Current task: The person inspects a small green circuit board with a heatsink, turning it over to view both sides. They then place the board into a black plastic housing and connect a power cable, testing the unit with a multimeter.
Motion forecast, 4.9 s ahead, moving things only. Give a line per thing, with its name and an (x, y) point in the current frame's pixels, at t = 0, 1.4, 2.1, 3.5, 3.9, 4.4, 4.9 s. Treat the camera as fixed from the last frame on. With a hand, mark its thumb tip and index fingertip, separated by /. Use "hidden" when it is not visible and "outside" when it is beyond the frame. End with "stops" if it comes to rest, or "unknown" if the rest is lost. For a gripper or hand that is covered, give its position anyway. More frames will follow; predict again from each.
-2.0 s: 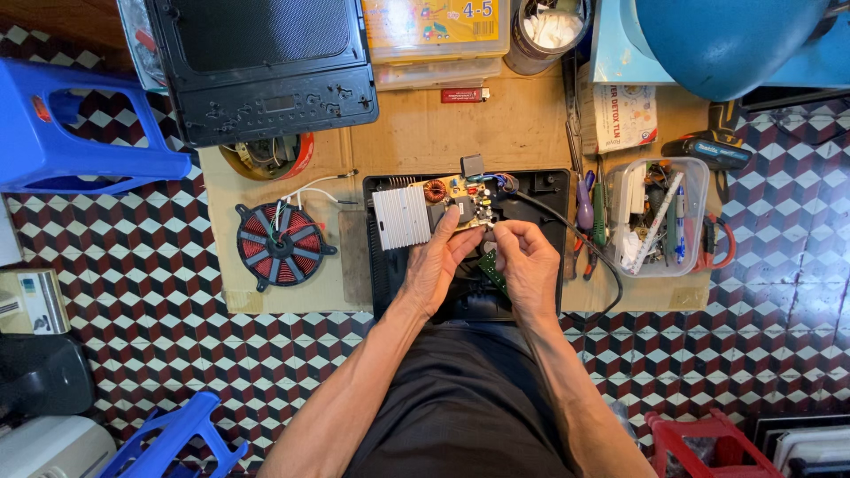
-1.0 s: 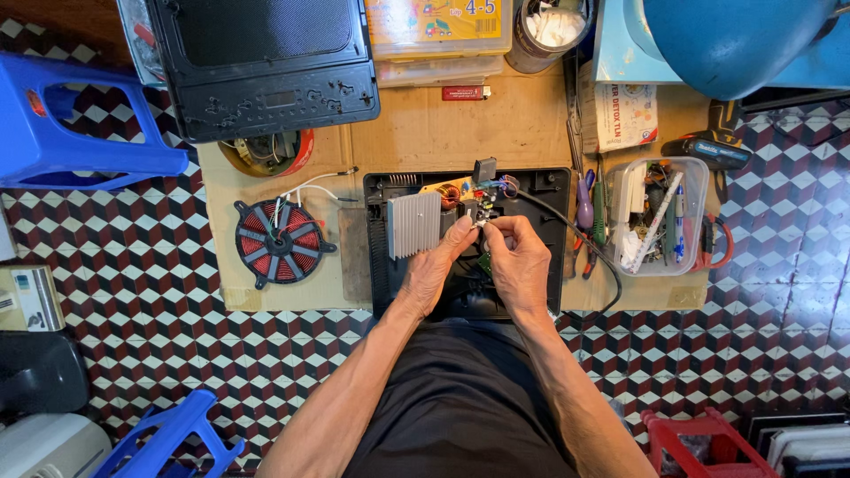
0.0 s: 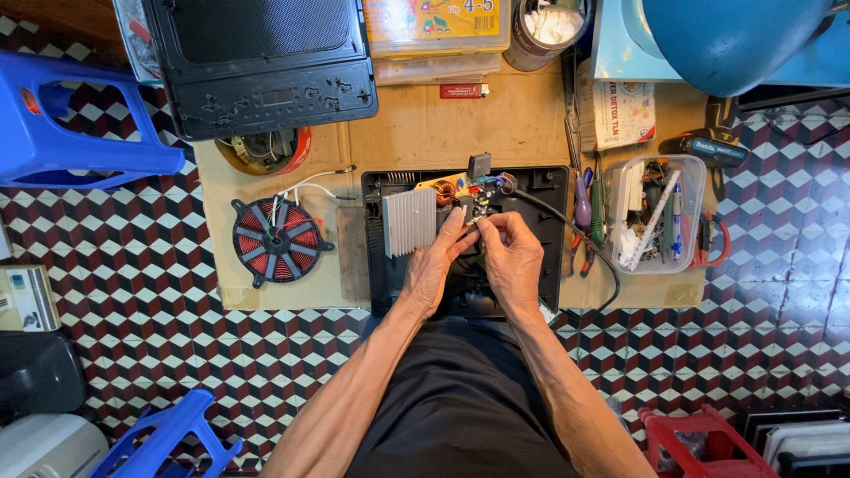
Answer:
circuit board with silver heatsink: (438, 212) (429, 223) (421, 225) (402, 226) (381, 229) (379, 225) (388, 235)
long green and brown display board with white lead: (488, 266) (488, 266) (488, 266) (488, 266) (507, 282) (510, 281) (495, 321)
left hand: (455, 216)/(463, 207) (441, 224)/(455, 218) (429, 217)/(449, 211) (415, 219)/(433, 211) (401, 218)/(416, 209) (404, 213)/(413, 207) (463, 301)/(469, 275)
right hand: (481, 222)/(482, 228) (477, 228)/(476, 232) (476, 228)/(473, 235) (501, 230)/(499, 227) (506, 302)/(532, 272) (523, 308)/(533, 276) (521, 343)/(517, 319)

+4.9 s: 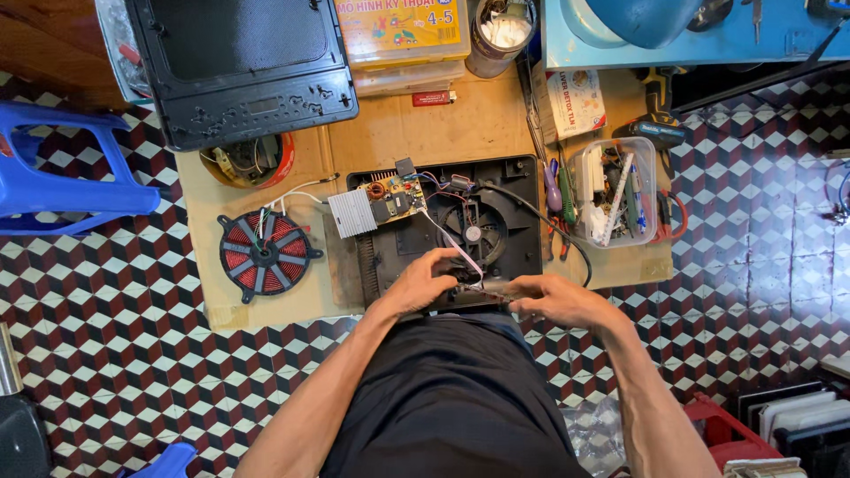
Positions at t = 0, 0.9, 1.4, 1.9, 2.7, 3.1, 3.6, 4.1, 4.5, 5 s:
long green and brown display board with white lead: (486, 291) (496, 260) (482, 259) (453, 260) (426, 259) (444, 250) (450, 250) stops
black power cable: (560, 234) (560, 234) (548, 225) (556, 225) stops
left hand: (453, 279)/(457, 257) (438, 278)/(446, 277) (438, 294)/(447, 290) (425, 300)/(430, 292) (381, 273)/(388, 266) (402, 271)/(401, 266) (418, 282)/(402, 266) (443, 308)/(416, 278) stops
right hand: (512, 307)/(506, 291) (566, 224)/(552, 219) (556, 225)/(545, 219) (561, 224)/(550, 218) (552, 236)/(541, 234) (546, 244)/(537, 235) (535, 243)/(525, 230) (514, 254)/(504, 227) (497, 260)/(477, 225) (491, 258)/(475, 222)

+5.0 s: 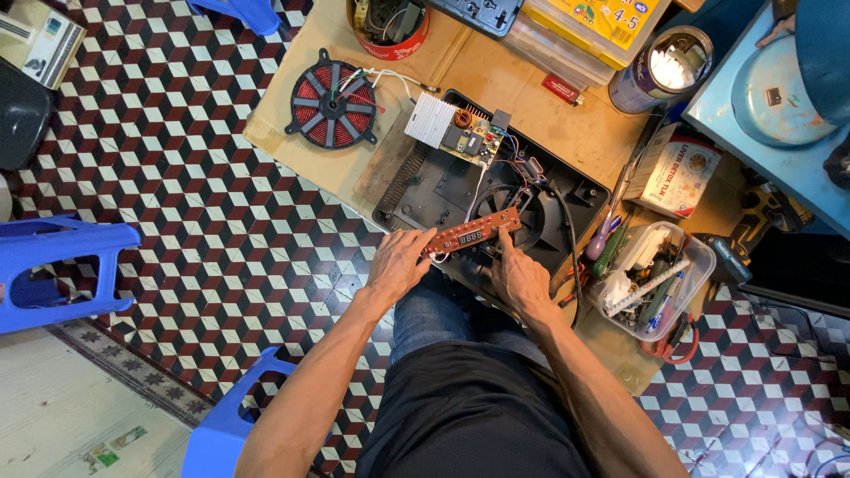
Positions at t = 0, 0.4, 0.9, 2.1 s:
black cooktop top cover: (478, 11) (478, 11) (478, 11) outside
left hand: (427, 262)/(432, 228) (428, 264)/(431, 227) (413, 149)/(415, 163) outside
right hand: (495, 261)/(503, 222) (492, 268)/(502, 227) (528, 262)/(521, 278) outside

